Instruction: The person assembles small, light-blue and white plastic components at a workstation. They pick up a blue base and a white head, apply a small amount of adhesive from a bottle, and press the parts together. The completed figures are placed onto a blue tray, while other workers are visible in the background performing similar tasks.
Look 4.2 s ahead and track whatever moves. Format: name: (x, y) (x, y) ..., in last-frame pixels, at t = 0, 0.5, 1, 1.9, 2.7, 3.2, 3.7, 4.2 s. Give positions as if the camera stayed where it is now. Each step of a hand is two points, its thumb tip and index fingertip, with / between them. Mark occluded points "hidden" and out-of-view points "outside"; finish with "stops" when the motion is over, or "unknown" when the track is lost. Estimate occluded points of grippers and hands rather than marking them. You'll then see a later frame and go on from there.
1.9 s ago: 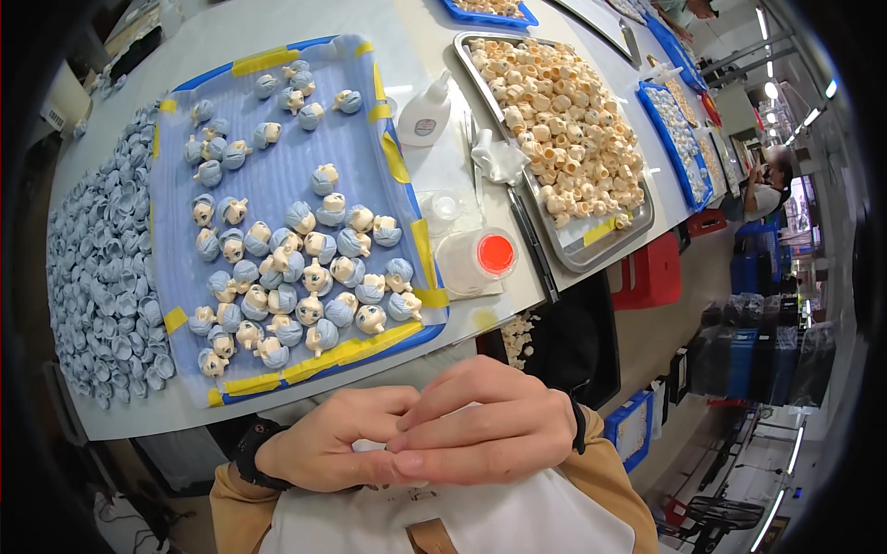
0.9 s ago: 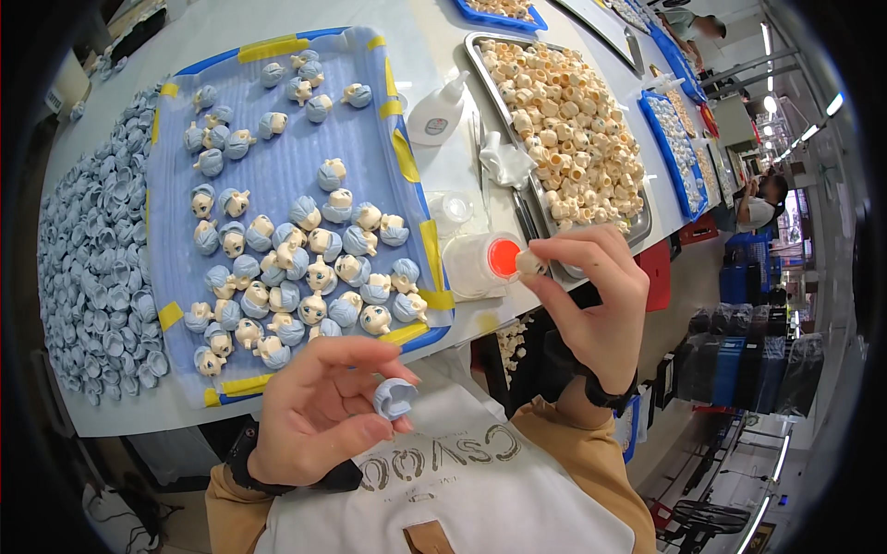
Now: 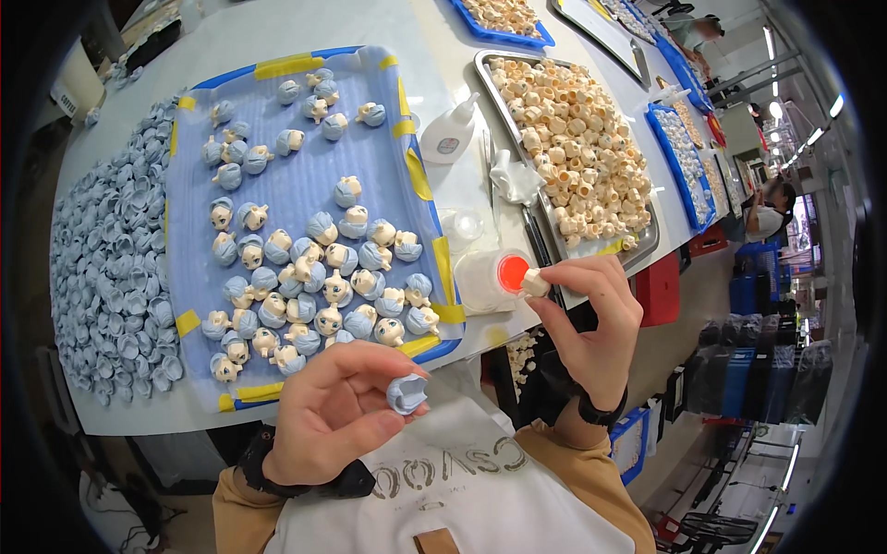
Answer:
light-blue hair shell: (406, 395) (417, 395) (411, 400) (416, 407) (323, 283) (279, 210) stops
cream doll head: (535, 283) (540, 314) (429, 403) (422, 394) (273, 212) (278, 222) stops
left hand: (396, 426)/(401, 365) (396, 415)/(410, 364) (394, 404)/(413, 371) (394, 386)/(396, 321) (269, 240)/(257, 213) (159, 390)/(110, 368) (140, 379)/(116, 361) (104, 372)/(93, 359)
right hand: (538, 299)/(552, 276) (534, 340)/(549, 307) (438, 425)/(436, 391) (412, 422)/(418, 371) (426, 450)/(417, 380) (434, 442)/(420, 399) (432, 425)/(417, 393) (656, 252)/(662, 242)

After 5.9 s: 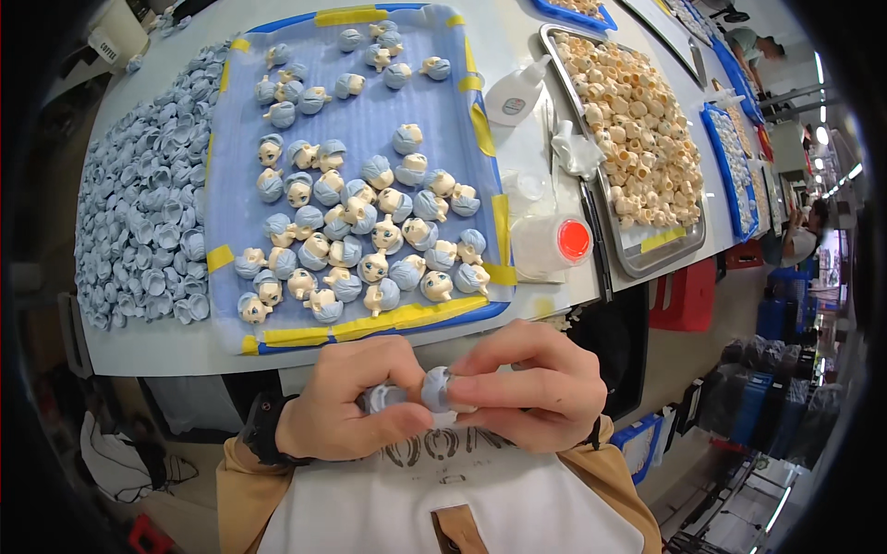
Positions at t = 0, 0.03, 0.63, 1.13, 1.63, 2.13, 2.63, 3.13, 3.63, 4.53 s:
light-blue hair shell: (437, 389) (438, 392) (411, 359) (382, 332) (433, 335) (433, 359) (384, 376) (292, 254) (307, 167) (307, 167)
cream doll head: (460, 393) (458, 395) (513, 360) (587, 247) (549, 328) (446, 365) (398, 294) (354, 222) (318, 161) (318, 161)
light-blue hair shell: hidden hidden hidden hidden hidden hidden hidden hidden (406, 386) (429, 359)
left hand: (439, 430)/(417, 397) (436, 426)/(418, 395) (398, 384)/(421, 332) (352, 348)/(388, 303) (411, 359)/(429, 305) (426, 378)/(434, 329) (354, 363)/(377, 344) (284, 218)/(355, 212) (404, 383)/(434, 386) (430, 395)/(452, 333)
right hand: (457, 413)/(455, 386) (456, 415)/(455, 387) (522, 364)/(531, 347) (588, 256)/(597, 230) (544, 338)/(569, 304) (444, 393)/(455, 344) (383, 391)/(384, 322) (659, 234)/(666, 213) (636, 328)/(650, 304) (580, 260)/(600, 231)

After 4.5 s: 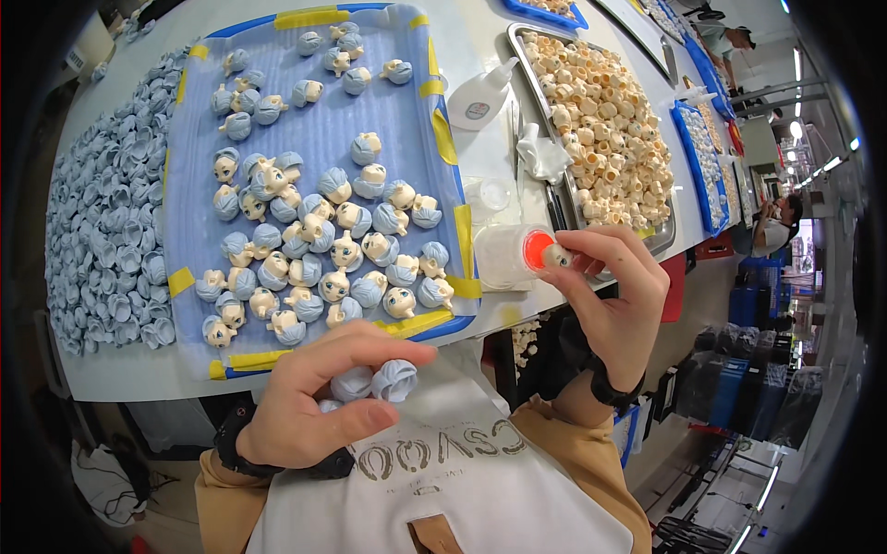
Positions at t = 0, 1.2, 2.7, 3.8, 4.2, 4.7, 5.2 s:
light-blue hair shell: (395, 379) (399, 390) (202, 219) stops
cream doll head: (556, 256) (418, 392) (192, 224) stops
light-blue hair shell: (352, 382) (368, 379) (368, 375) (393, 386) (412, 371) (418, 394) (375, 396)
cream doll head: hidden hidden (639, 228) (557, 262) (518, 354) (425, 382) (389, 392)
left hand: (399, 416)/(418, 352) (416, 422)/(397, 329) (369, 376)/(404, 362) (381, 410)/(401, 353) (398, 396)/(409, 337) (404, 398)/(406, 331) (388, 410)/(396, 368)
right hand: (547, 269)/(568, 240) (405, 431)/(418, 366) (634, 239)/(645, 221) (557, 274)/(572, 254) (510, 362)/(536, 339) (424, 413)/(423, 362) (399, 418)/(399, 356)

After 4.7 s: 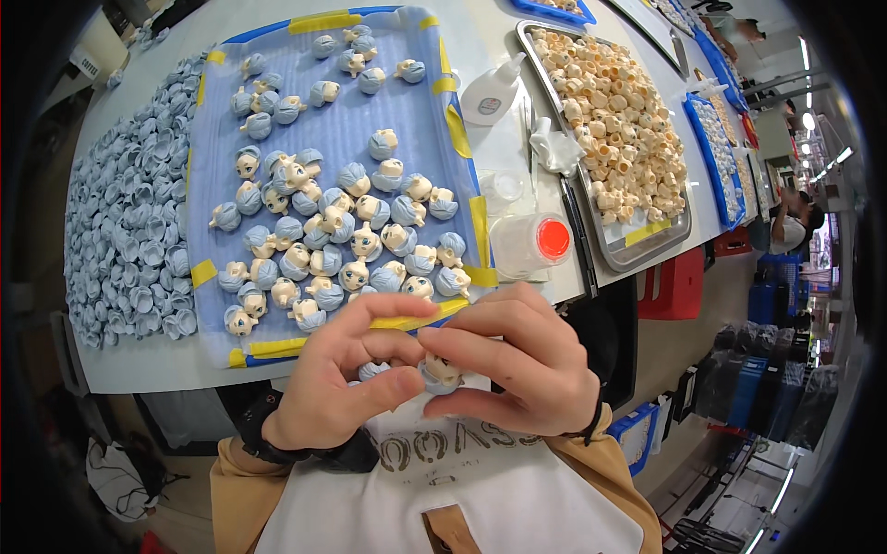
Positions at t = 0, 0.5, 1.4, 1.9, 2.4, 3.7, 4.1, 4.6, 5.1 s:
light-blue hair shell: (435, 381) (393, 384) (233, 224) stops
cream doll head: (442, 368) (406, 381) (232, 238) stops
light-blue hair shell: hidden hidden (407, 410) (408, 367) (418, 374) (430, 387) (427, 395) (443, 393) (307, 269)
cream doll head: hidden hidden (661, 241) (589, 293) (569, 244) (455, 388) (448, 399) (449, 381) (297, 250)
light-blue hair shell: hidden hidden hidden hidden (344, 391) (348, 390) (346, 391) (358, 392) (287, 359)
left hand: (420, 382)/(424, 318) (405, 395)/(414, 355) (422, 407)/(454, 410) (393, 362)/(443, 335) (401, 401)/(439, 351) (419, 416)/(426, 363) (420, 419)/(423, 361) (426, 395)/(435, 327) (284, 282)/(341, 269)
right hand: (440, 398)/(439, 345) (416, 404)/(416, 339) (660, 248)/(660, 231) (568, 315)/(599, 279) (568, 259)/(577, 226) (461, 408)/(464, 368) (451, 420)/(456, 373) (417, 416)/(437, 346) (579, 284)/(618, 224)

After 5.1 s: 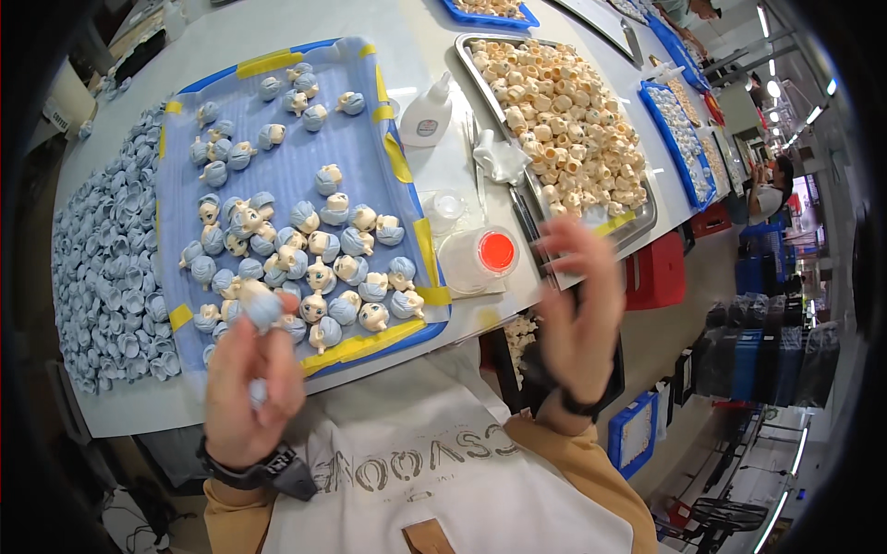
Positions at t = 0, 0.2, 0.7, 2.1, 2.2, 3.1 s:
light-blue hair shell: (263, 310) (204, 245) (180, 228) stops
cream doll head: (252, 294) (196, 252) (186, 221) stops
light-blue hair shell: (258, 392) (268, 389) (295, 380) (361, 389) (359, 385) (386, 393)
cream doll head: hidden hidden (622, 220) (517, 258) (520, 260) (405, 394)
left hand: (247, 323)/(298, 306) (193, 277)/(243, 256) (295, 347)/(310, 330) (352, 421)/(378, 358) (350, 412)/(373, 345) (381, 420)/(378, 371)
right hand: (531, 292)/(561, 229) (624, 218)/(629, 201) (623, 234)/(630, 211) (523, 270)/(524, 243) (525, 273)/(530, 246) (413, 412)/(406, 376)

